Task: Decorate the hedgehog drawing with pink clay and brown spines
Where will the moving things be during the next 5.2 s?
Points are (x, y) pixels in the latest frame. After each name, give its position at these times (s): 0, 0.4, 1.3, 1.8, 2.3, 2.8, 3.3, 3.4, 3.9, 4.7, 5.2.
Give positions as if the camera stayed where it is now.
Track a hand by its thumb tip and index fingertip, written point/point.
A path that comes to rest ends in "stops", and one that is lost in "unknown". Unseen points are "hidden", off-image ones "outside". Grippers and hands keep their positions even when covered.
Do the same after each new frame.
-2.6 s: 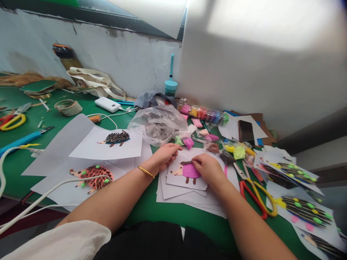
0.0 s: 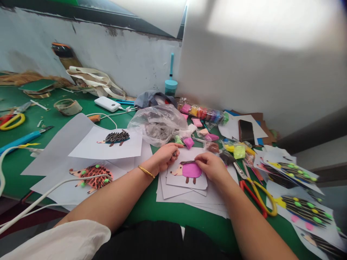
handful of sunflower seeds: (175, 154) (175, 154) (177, 153) (183, 167) (177, 154) (175, 152) (175, 152) (175, 152) (175, 152) (175, 152) (175, 155)
striped sunflower seed: hidden hidden hidden hidden (204, 159) (187, 163) (185, 163) (184, 163) (185, 163) (185, 163) hidden
left hand: (179, 152)/(183, 146) (179, 152)/(183, 147) (182, 145)/(185, 145) (192, 152)/(192, 160) (183, 145)/(185, 147) (178, 143)/(181, 145) (179, 142)/(181, 145) (179, 142)/(181, 145) (180, 143)/(181, 145) (179, 143)/(182, 145) (183, 149)/(186, 149)
right hand: (197, 161)/(194, 160) (197, 162)/(193, 162) (204, 159)/(199, 158) (188, 160)/(186, 160) (206, 160)/(204, 158) (194, 166)/(188, 164) (191, 166)/(186, 166) (191, 167)/(185, 166) (190, 166)/(187, 167) (190, 166)/(187, 167) (196, 164)/(191, 162)

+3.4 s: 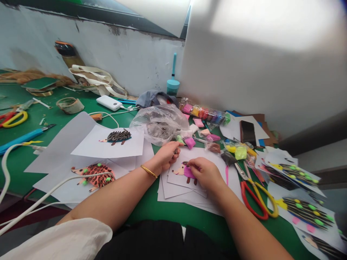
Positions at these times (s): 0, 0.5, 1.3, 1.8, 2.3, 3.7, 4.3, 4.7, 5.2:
handful of sunflower seeds: (176, 152) (177, 152) (177, 152) (177, 155) (183, 164) (176, 151) (177, 151) (177, 151) (176, 153)
left hand: (181, 142)/(183, 145) (181, 143)/(183, 145) (181, 143)/(184, 145) (184, 149)/(188, 148) (195, 157)/(197, 157) (181, 145)/(183, 145) (181, 145)/(183, 145) (181, 145)/(183, 145) (182, 147)/(186, 148)
right hand: (193, 167)/(186, 166) (192, 166)/(188, 167) (191, 166)/(188, 167) (198, 164)/(192, 162) (191, 163)/(187, 160) (198, 165)/(193, 165) (195, 165)/(191, 167) (194, 165)/(190, 167) (199, 164)/(195, 161)

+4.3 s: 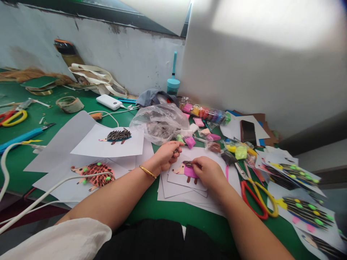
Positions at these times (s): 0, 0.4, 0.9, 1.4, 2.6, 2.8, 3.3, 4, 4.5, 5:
handful of sunflower seeds: (177, 150) (177, 150) (176, 153) (184, 167) hidden hidden hidden (184, 165) (180, 157) (179, 153)
striped sunflower seed: hidden hidden hidden hidden hidden hidden hidden hidden (204, 158) (187, 166)
left hand: (181, 145)/(183, 144) (181, 145)/(183, 144) (182, 147)/(186, 147) (195, 157)/(200, 157) (184, 144)/(184, 147) (183, 145)/(184, 147) (184, 145)/(184, 148) (194, 156)/(198, 155) (187, 149)/(190, 148) (184, 146)/(187, 146)
right hand: (195, 164)/(191, 166) (194, 164)/(190, 166) (199, 163)/(195, 160) (193, 161)/(190, 163) (199, 162)/(197, 163) (198, 163)/(196, 164) (197, 163)/(195, 166) (192, 163)/(190, 160) (206, 159)/(202, 158) (192, 167)/(189, 168)

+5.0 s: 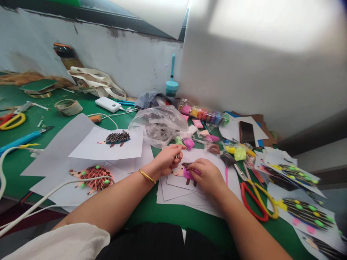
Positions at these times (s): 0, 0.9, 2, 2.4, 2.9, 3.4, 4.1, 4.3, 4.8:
left hand: (183, 148)/(186, 148) (183, 148)/(187, 148) (184, 152)/(187, 149) (183, 152)/(186, 149) (183, 152)/(186, 149) (183, 152)/(186, 149) (183, 152)/(187, 149) (183, 152)/(187, 149) (186, 156)/(189, 153)
right hand: (191, 169)/(188, 170) (189, 170)/(186, 171) (196, 170)/(191, 169) (194, 172)/(192, 172) (193, 174)/(191, 176) (191, 176)/(187, 176) (189, 173)/(186, 177) (189, 173)/(187, 178) (194, 169)/(190, 166)

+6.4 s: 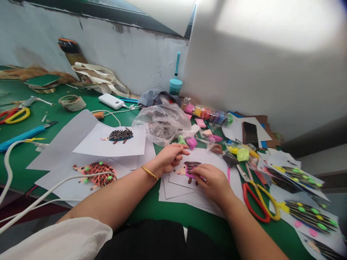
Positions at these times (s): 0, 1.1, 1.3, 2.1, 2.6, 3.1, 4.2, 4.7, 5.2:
handful of sunflower seeds: hidden hidden hidden (177, 155) (184, 159) (183, 159) (174, 153) stops
left hand: (185, 148)/(188, 147) (185, 149)/(188, 147) (185, 149)/(188, 147) (185, 149)/(188, 148) (185, 149)/(189, 147) (186, 149)/(192, 147) (178, 145)/(180, 143) stops
right hand: (195, 173)/(190, 174) (191, 174)/(190, 178) (191, 174)/(190, 178) (192, 174)/(190, 174) (194, 167)/(193, 158) (203, 159)/(196, 155) (200, 171)/(197, 171) (199, 170)/(195, 171) (197, 168)/(195, 169)

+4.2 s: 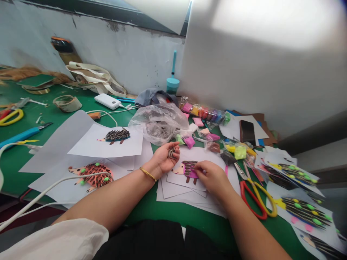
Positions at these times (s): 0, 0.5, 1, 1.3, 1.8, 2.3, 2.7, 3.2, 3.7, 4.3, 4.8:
handful of sunflower seeds: (171, 152) (171, 153) (172, 153) (172, 153) (176, 155) (183, 162) hidden hidden hidden hidden hidden
striped sunflower seed: hidden hidden hidden hidden hidden (190, 163) (197, 162) (196, 161) (194, 169) stops
left hand: (176, 145)/(177, 143) (177, 145)/(178, 143) (177, 145)/(178, 143) (177, 145)/(178, 144) (177, 146)/(182, 145) (186, 151)/(192, 153) (201, 159)/(193, 166) (196, 155)/(191, 159) (186, 146)/(182, 149) stops
right hand: (198, 170)/(194, 171) (197, 169)/(193, 170) (195, 167)/(193, 169) (194, 166)/(192, 169) (198, 165)/(194, 162) (196, 165)/(192, 163) (201, 163)/(197, 157) (201, 164)/(199, 163) (198, 169)/(195, 170) (196, 170)/(193, 171) (194, 169)/(192, 170)

